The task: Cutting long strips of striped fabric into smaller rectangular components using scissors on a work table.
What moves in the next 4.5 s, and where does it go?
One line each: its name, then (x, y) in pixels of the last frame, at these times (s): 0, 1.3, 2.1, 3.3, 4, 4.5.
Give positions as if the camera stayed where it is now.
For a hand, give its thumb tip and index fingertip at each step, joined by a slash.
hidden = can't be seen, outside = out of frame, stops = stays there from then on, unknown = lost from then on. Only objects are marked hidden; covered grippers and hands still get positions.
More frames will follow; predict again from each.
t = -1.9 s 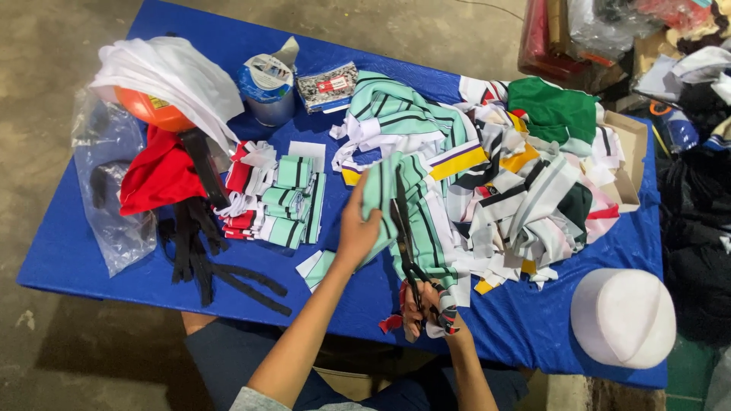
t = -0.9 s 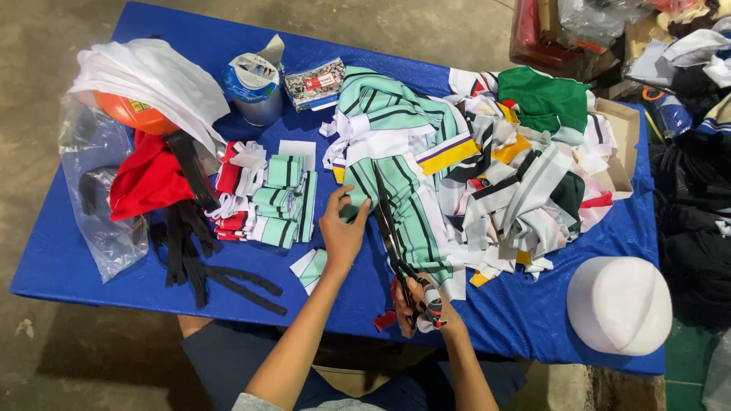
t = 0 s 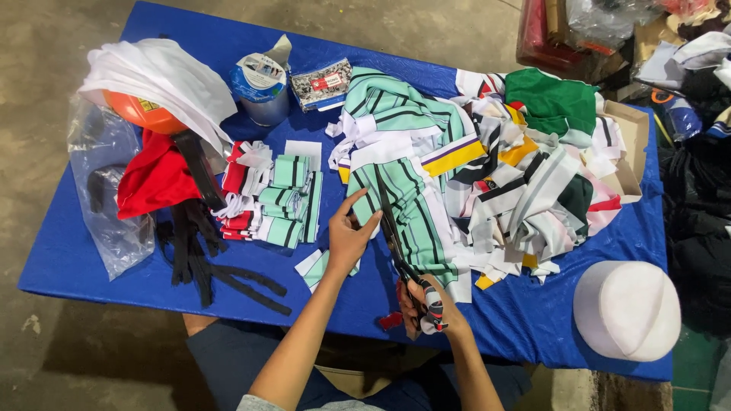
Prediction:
right hand: (384, 302)/(404, 307) (394, 276)/(413, 293) (386, 282)/(408, 302) (392, 275)/(406, 304) (389, 297)/(397, 309) (384, 287)/(410, 310)

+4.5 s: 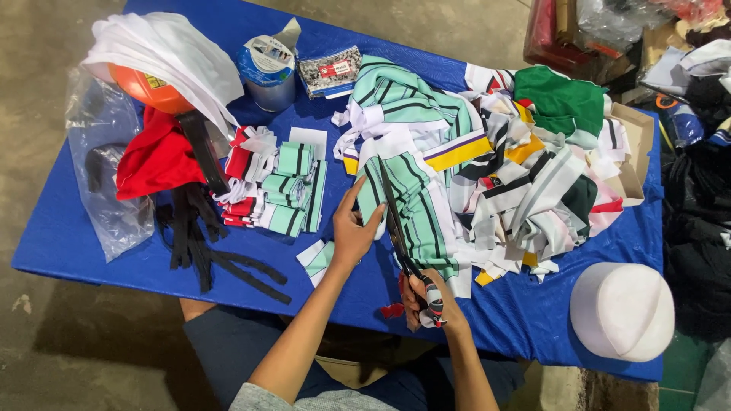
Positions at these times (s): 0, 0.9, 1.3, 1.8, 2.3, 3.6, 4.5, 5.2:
large black scissors with cloth-wrapped handles: (403, 252) (403, 252) (402, 253) (405, 252) (406, 251) (401, 265) (393, 275) (393, 275)
narrow mint striped fabric strip: (371, 192) (374, 193) (373, 193) (375, 194) (375, 196) (368, 199) (365, 206) (363, 205)
mint striped fabric panel with white border: (424, 217) (424, 217) (424, 217) (424, 217) (427, 217) (427, 234) (423, 238) (423, 238)
left hand: (382, 204)/(365, 175) (384, 205)/(365, 174) (385, 206)/(365, 173) (386, 206)/(366, 174) (380, 203)/(369, 176) (373, 190)/(371, 185) (355, 204)/(357, 200) (351, 204)/(356, 201)
right hand: (387, 277)/(412, 301) (388, 282)/(395, 288) (389, 278)/(405, 306) (392, 268)/(410, 297) (391, 280)/(407, 296) (412, 310)/(404, 323) (406, 315)/(395, 337) (402, 323)/(396, 337)

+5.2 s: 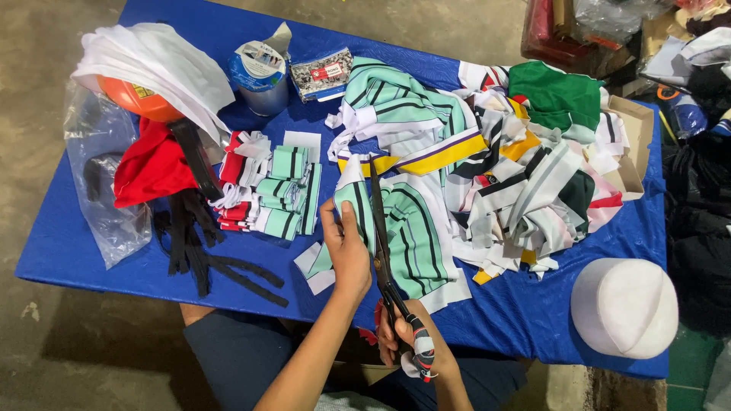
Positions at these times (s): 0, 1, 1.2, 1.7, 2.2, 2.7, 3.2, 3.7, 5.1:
left hand: (341, 206)/(348, 203) (339, 208)/(344, 201) (339, 210)/(346, 205) (351, 202)/(356, 199) (350, 208)/(357, 209) (350, 209)/(354, 206) (349, 211)/(353, 205) (350, 213)/(355, 209) (352, 218)/(354, 210)

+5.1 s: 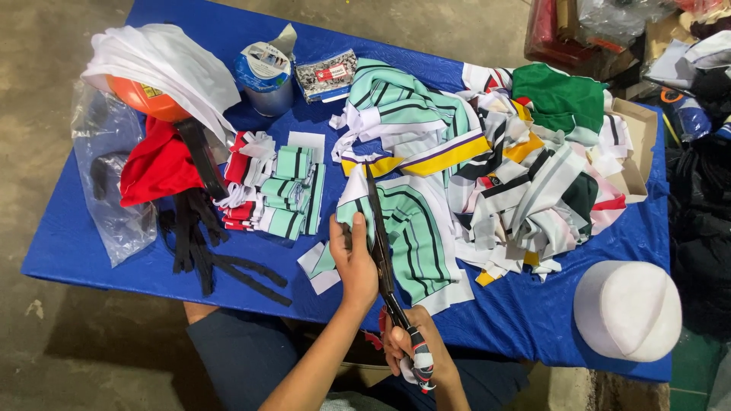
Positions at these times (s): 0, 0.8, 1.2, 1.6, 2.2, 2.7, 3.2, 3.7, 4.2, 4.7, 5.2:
large black scissors with cloth-wrapped handles: (385, 283) (384, 283) (384, 284) (384, 284) (386, 282) (386, 282) (387, 280) (387, 280) (389, 280) (393, 277) (403, 271)
narrow mint striped fabric strip: (354, 211) (348, 212) (348, 213) (349, 214) (350, 217) (351, 218) (353, 223) (354, 224) (355, 226) (357, 228) (358, 214)
left hand: (356, 218)/(358, 210) (353, 204)/(352, 198) (353, 204)/(356, 198) (355, 205)/(357, 198) (355, 208)/(356, 201) (357, 211)/(358, 202) (359, 214)/(359, 204) (359, 218)/(359, 205) (361, 220)/(360, 207) (359, 219)/(334, 215) (342, 181)/(349, 195)
right hand: (389, 330)/(398, 350) (390, 335)/(394, 352) (390, 335)/(394, 352) (386, 332)/(398, 353) (390, 331)/(396, 350) (389, 330)/(400, 351) (390, 329)/(398, 348) (390, 327)/(395, 346) (389, 327)/(399, 348) (397, 322)/(396, 340) (389, 314)/(406, 333)

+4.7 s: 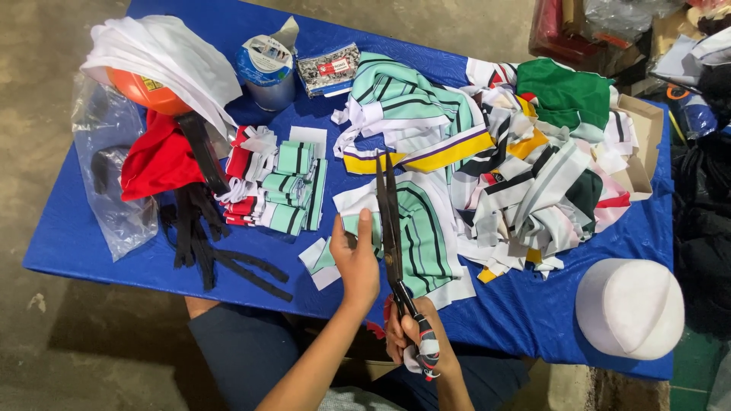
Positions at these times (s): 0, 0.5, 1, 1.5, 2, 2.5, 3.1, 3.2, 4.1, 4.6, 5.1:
narrow mint striped fabric strip: (359, 224) (361, 210) (363, 208) (364, 213) stops
left hand: (361, 216)/(336, 211) (344, 176)/(351, 190) (365, 190)/(352, 172) (371, 204)/(364, 189) (369, 202)/(364, 185) (369, 201)/(348, 221) (371, 201)/(354, 220) (371, 202)/(357, 219) (374, 205)/(349, 227) (376, 208)/(353, 229) (377, 206)/(355, 226)
right hand: (400, 319)/(398, 337) (391, 310)/(408, 330) (379, 313)/(402, 325) (372, 316)/(398, 318) (371, 315)/(398, 315) (370, 313)/(397, 313) (371, 311)/(396, 308) (372, 311)/(397, 312) (373, 312)/(398, 310) (372, 311)/(394, 304) (373, 309)/(401, 315)

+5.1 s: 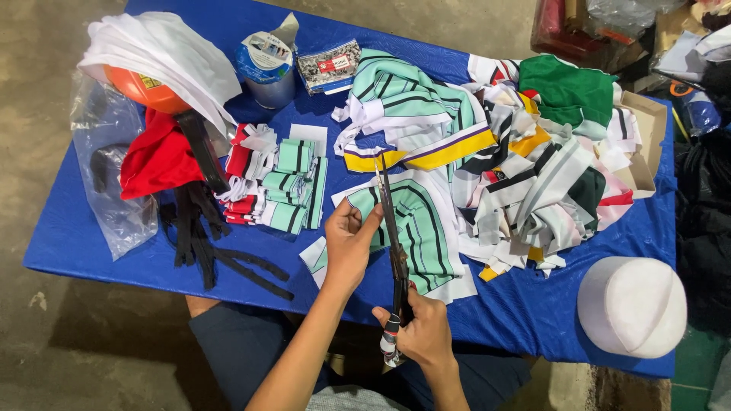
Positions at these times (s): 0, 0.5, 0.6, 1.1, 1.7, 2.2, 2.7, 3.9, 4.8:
large black scissors with cloth-wrapped handles: (400, 271) (402, 268) (404, 268) (443, 210) (450, 214) stops
narrow mint striped fabric strip: (367, 215) (370, 215) (370, 215) (367, 214) (379, 259) (397, 278) (399, 275) (375, 254) (394, 273)
left hand: (379, 206)/(357, 226) (380, 208)/(352, 229) (377, 207)/(349, 229) (349, 208)/(351, 195) (376, 244)/(349, 268) (374, 271)/(408, 266) (388, 287)/(391, 286) (367, 252)/(372, 252) (391, 278)/(382, 254)
right hand: (375, 309)/(403, 315) (378, 306)/(394, 297) (379, 307)/(395, 311) (432, 258)/(450, 255) (382, 278)/(378, 269) (407, 287)/(398, 276) (408, 278)/(403, 288) (378, 256)/(382, 248) (410, 273)/(410, 270)

